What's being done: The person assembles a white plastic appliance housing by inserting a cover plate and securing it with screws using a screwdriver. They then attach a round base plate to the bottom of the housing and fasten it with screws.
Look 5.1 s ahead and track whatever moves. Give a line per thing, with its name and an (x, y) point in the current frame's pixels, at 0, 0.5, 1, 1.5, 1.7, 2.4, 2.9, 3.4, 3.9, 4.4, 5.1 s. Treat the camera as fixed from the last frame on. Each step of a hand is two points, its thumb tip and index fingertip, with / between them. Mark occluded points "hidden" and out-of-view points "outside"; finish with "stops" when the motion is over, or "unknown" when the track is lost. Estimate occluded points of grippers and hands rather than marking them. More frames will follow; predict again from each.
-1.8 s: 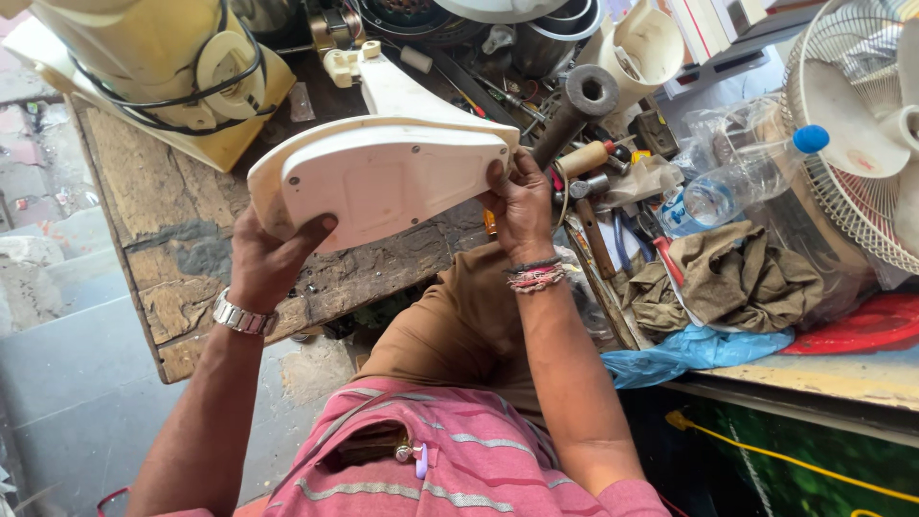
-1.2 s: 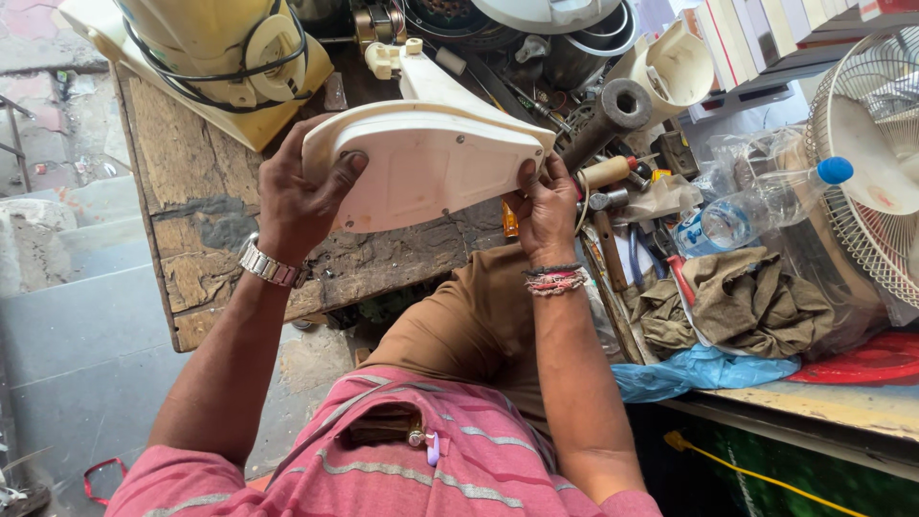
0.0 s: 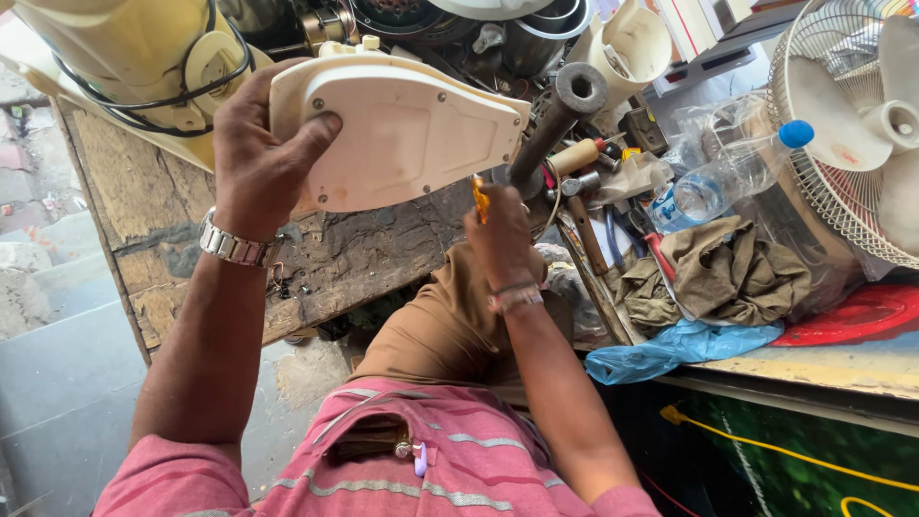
orange-handled screwdriver: (478, 190) (576, 258) (467, 218) (424, 226) (440, 216) (447, 211) (453, 221) (464, 308) hidden hidden hidden
right hand: (474, 210)/(482, 189) (626, 278)/(706, 278) (512, 259)/(596, 250) (462, 282)/(467, 278) (439, 242)/(521, 190) (416, 262)/(466, 224) (455, 260)/(474, 255) (424, 273)/(441, 285) (428, 279)/(467, 255) (422, 300)/(437, 302) (441, 296)/(452, 325)

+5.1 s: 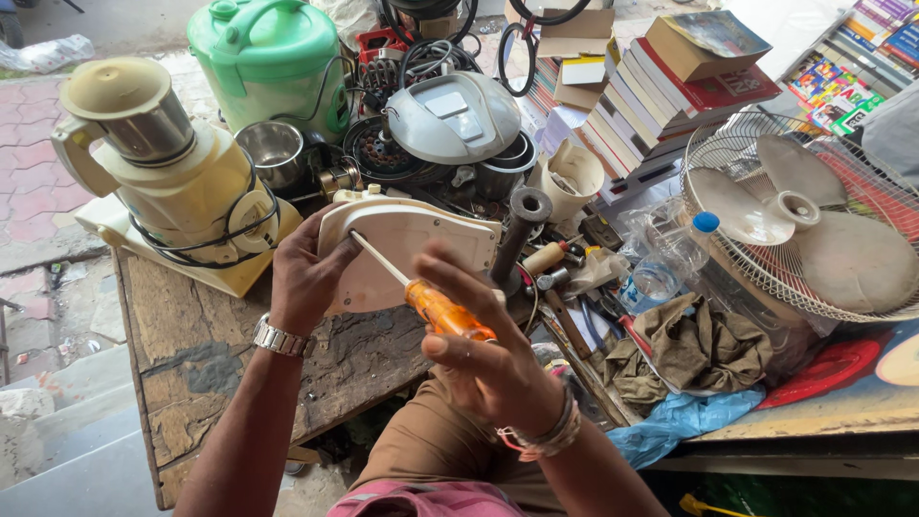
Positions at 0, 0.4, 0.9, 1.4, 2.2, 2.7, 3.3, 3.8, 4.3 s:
white plastic appliance housing: (405, 250) (397, 250) (402, 245) (383, 237) stops
orange-handled screwdriver: (419, 293) (413, 296) (415, 287) (576, 271) (561, 261) (562, 263) (560, 263) (557, 255) (564, 246)
left hand: (360, 240)/(346, 204) (357, 239)/(344, 205) (357, 235)/(344, 202) (319, 218)/(309, 190) (323, 220)/(312, 191) (323, 220)/(312, 191) (324, 219)/(311, 188) (326, 219)/(316, 191) (326, 224)/(318, 195)
right hand: (432, 342)/(434, 337) (426, 342)/(415, 340) (428, 317)/(438, 308) (588, 294)/(640, 280) (568, 282)/(608, 266) (570, 280)/(614, 269) (570, 280)/(615, 267) (578, 290)/(574, 275) (600, 250)/(615, 226)

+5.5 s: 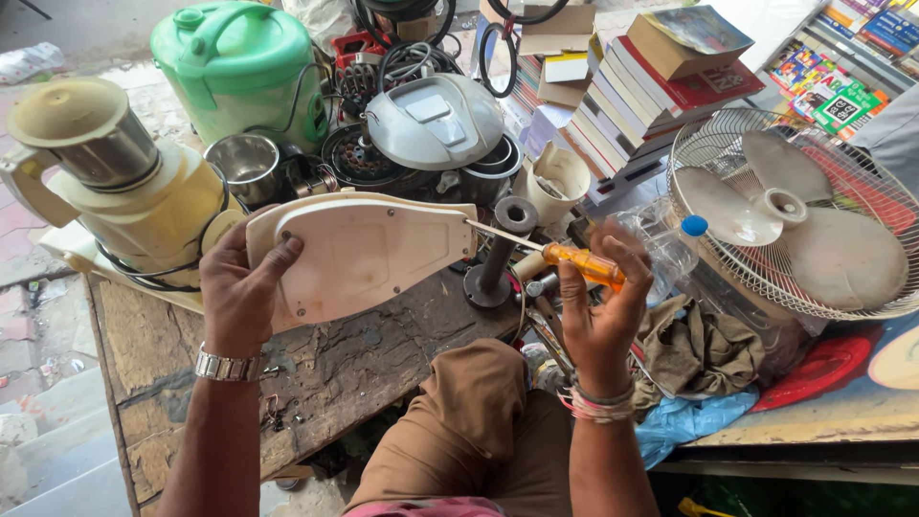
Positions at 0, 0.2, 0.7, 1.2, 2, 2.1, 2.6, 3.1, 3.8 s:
white plastic appliance housing: (365, 253) (363, 252) (365, 257) (365, 254) (360, 242) (357, 239) (360, 244) (372, 290) (374, 333)
orange-handled screwdriver: (550, 253) (549, 252) (547, 255) (549, 245) (550, 246) (546, 249) (546, 246) (565, 299) (434, 286)
left hand: (294, 240)/(283, 211) (296, 241)/(284, 211) (299, 243)/(286, 212) (301, 243)/(289, 211) (291, 235)/(279, 206) (287, 232)/(275, 201) (289, 231)/(277, 202) (308, 320)/(287, 288) (318, 400)/(298, 364)
right hand: (565, 269)/(606, 245) (567, 255)/(605, 234) (561, 262)/(602, 239) (565, 261)/(607, 228) (560, 264)/(608, 236) (553, 265)/(591, 244) (556, 255)/(595, 238) (574, 315)/(618, 291) (454, 310)/(449, 298)

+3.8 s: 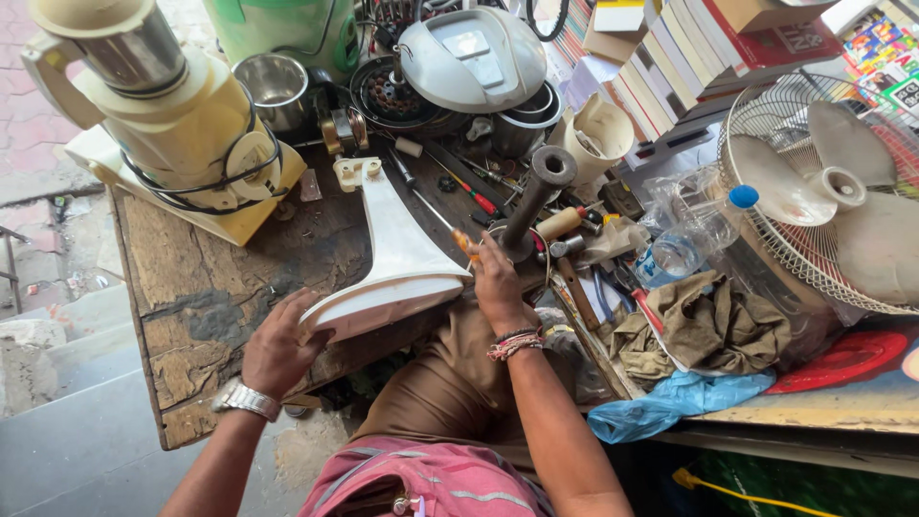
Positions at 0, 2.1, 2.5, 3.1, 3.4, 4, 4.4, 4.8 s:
white plastic appliance housing: (391, 273) (396, 299) (396, 299) (419, 275) (414, 297) (402, 309) (382, 225) (450, 147)
orange-handled screwdriver: (455, 233) (464, 261) stops
left hand: (332, 332)/(314, 295) (347, 375)/(344, 389) (359, 386)/(349, 399) (419, 336)/(412, 265) (370, 363)/(346, 310) (351, 376)/(328, 346) (312, 230)/(272, 207) (427, 39)/(405, 36)

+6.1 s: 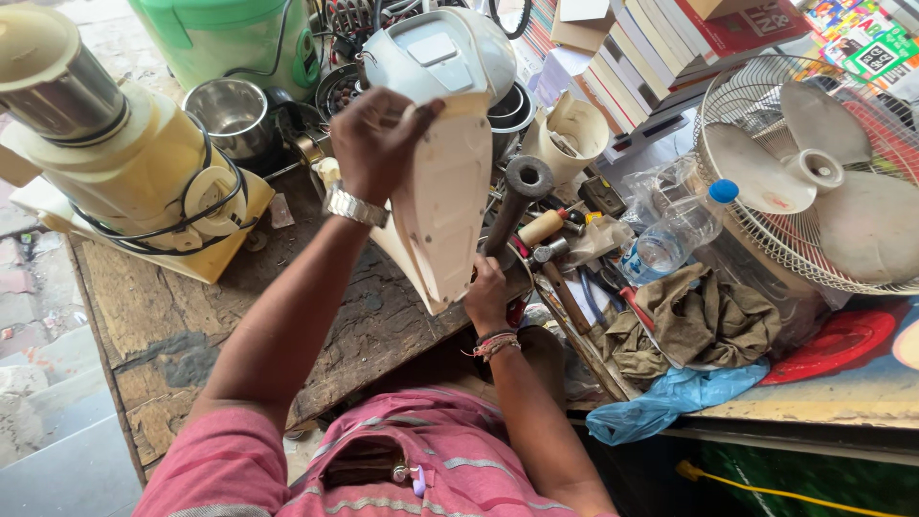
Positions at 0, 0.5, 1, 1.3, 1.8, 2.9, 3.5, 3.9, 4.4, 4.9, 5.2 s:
white plastic appliance housing: (442, 201) (447, 248) (425, 184) (414, 143) (414, 131) (411, 130) (406, 128) (404, 128) (394, 115) stops
orange-handled screwdriver: (461, 276) (478, 293) (525, 275) (565, 268) (531, 230) (534, 192) (525, 201) (487, 220) (494, 152) (500, 116) (500, 124)
left hand: (434, 101)/(412, 112) (466, 246)/(442, 203) (421, 170)/(389, 137) (396, 110)/(369, 79) (391, 88)/(362, 53) (387, 86)/(361, 50) (382, 85)/(352, 45) (379, 84)/(352, 48) (359, 64)/(331, 33) (366, 54)/(338, 19) (362, 53)/(333, 18)
right hand: (465, 267)/(470, 254) (502, 298)/(498, 293) (547, 303)/(553, 286) (608, 293)/(656, 279) (572, 252)/(629, 243) (569, 205)/(638, 156) (559, 221)/(635, 177) (518, 236)/(567, 193) (514, 137)/(580, 75) (511, 111)/(573, 36) (510, 114)/(575, 37)

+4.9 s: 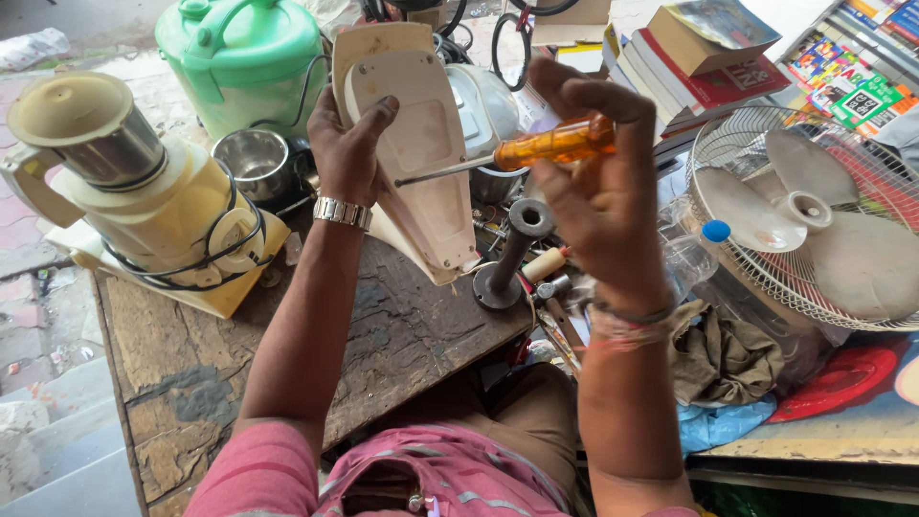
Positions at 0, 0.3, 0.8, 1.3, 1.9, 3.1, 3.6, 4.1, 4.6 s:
white plastic appliance housing: (411, 149) (407, 148) (409, 152) (411, 161) (410, 159) (414, 170) (426, 212) stops
orange-handled screwdriver: (507, 157) (507, 163) (499, 172) (498, 182) (498, 180) (508, 201) (531, 219) (518, 187) (508, 180)
left hand: (388, 102)/(363, 73) (384, 102)/(359, 73) (386, 107)/(361, 80) (389, 108)/(367, 83) (390, 110)/(369, 84) (393, 128)/(373, 102) (414, 184)/(393, 156) stops
right hand: (516, 152)/(567, 92) (515, 155)/(568, 94) (511, 180)/(560, 120) (512, 186)/(561, 129) (509, 181)/(556, 126) (519, 212)/(567, 164) (552, 240)/(622, 213) (530, 209)/(598, 193) (514, 202)/(591, 162)

